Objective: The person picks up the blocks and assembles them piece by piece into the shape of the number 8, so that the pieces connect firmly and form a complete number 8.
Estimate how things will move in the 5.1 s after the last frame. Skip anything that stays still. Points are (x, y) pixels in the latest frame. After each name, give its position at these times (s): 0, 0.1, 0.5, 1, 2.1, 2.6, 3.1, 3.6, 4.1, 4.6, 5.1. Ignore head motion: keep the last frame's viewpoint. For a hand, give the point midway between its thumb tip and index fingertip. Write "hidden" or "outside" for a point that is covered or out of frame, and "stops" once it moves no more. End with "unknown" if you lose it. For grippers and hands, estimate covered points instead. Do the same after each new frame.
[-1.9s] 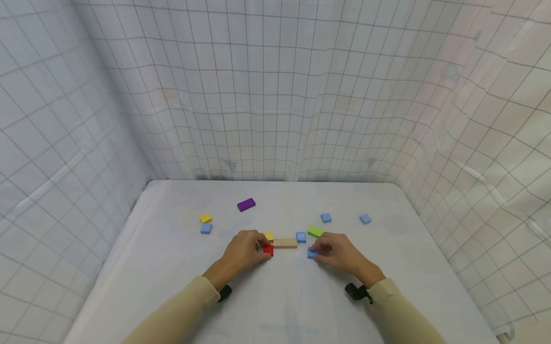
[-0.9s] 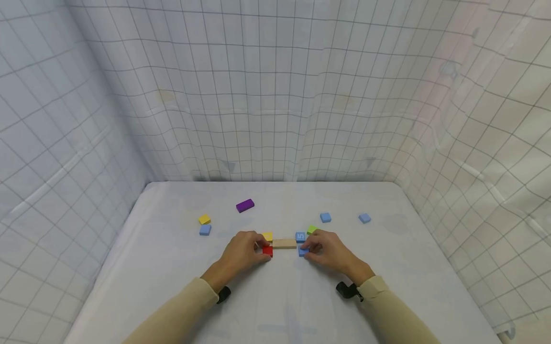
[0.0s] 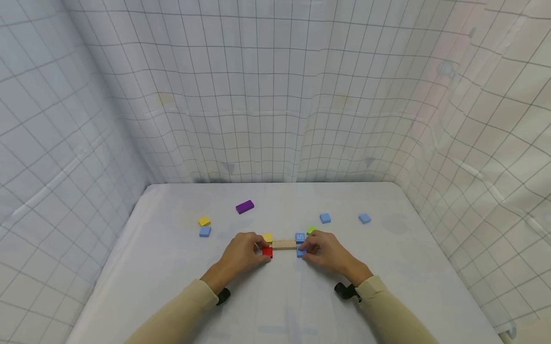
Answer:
small blue square block: (205, 232) (205, 232) (205, 232) (205, 232) (205, 232) (205, 232) (205, 232) (205, 232) (207, 234) (219, 239) (234, 251)
left hand: (260, 254) (261, 254) (261, 254) (260, 254) (246, 244) (229, 237) (212, 232) (201, 233) (202, 236) (213, 244) (228, 253)

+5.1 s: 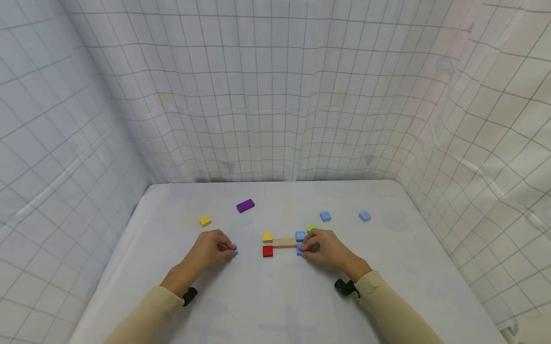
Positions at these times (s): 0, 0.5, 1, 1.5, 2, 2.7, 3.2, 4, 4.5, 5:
small blue square block: (234, 249) (249, 261) (258, 267) (263, 268) (267, 266) stops
left hand: (227, 251) (240, 264) (249, 270) (254, 271) (258, 268) stops

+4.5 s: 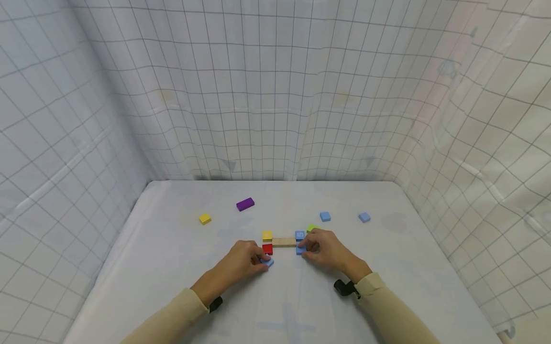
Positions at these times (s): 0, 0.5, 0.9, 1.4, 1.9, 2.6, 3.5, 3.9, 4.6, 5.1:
small blue square block: (325, 216) (325, 216) (325, 216) (325, 216) (325, 218) (327, 220) (333, 229) (336, 233) (337, 244) (333, 250)
right hand: (293, 252) (294, 249) (304, 237) (316, 220) (316, 221) (318, 222) (325, 231) (327, 236) (329, 248) (324, 255)

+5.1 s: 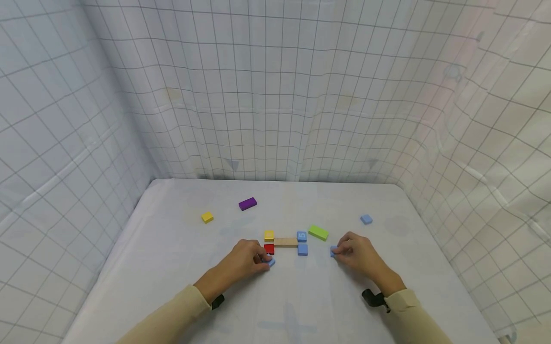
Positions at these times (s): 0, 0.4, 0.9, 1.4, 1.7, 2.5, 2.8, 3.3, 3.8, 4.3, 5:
small blue square block: (334, 251) (328, 257) (319, 262) (315, 268) (311, 271) (308, 272) (309, 272) (307, 268) (305, 265) stops
right hand: (325, 256) (319, 260) (312, 265) (307, 271) (303, 274) (301, 277) (302, 276) (298, 272) (297, 268) (296, 266) (295, 264)

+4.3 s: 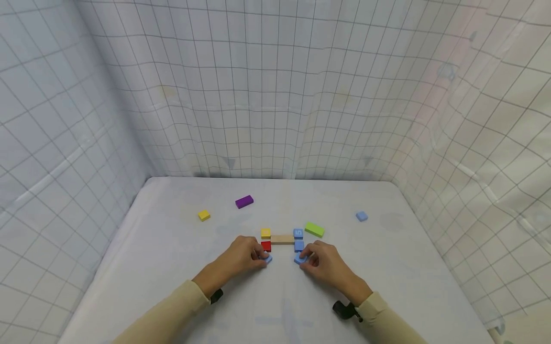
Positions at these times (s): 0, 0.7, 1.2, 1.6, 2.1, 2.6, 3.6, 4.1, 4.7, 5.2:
lime green rectangular block: (314, 229) (314, 229) (314, 229) (314, 229) (314, 229) (314, 229) (314, 229) (315, 230) (321, 239) (325, 249)
right hand: (292, 263) (291, 261) (291, 262) (292, 261) (300, 252) (305, 235) (307, 233) (308, 235) (314, 243) (319, 253)

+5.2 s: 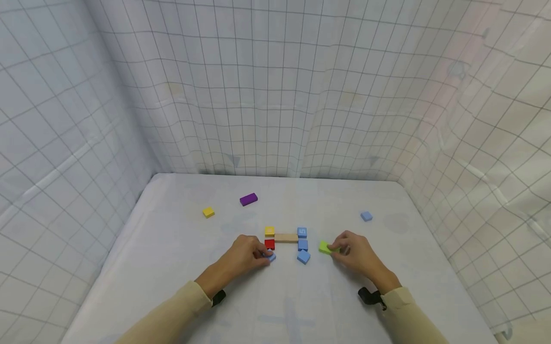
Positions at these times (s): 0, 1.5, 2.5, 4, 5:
lime green rectangular block: (329, 248) (309, 274) (292, 275) (287, 262) (288, 260)
right hand: (322, 252) (303, 279) (285, 278) (280, 265) (280, 263)

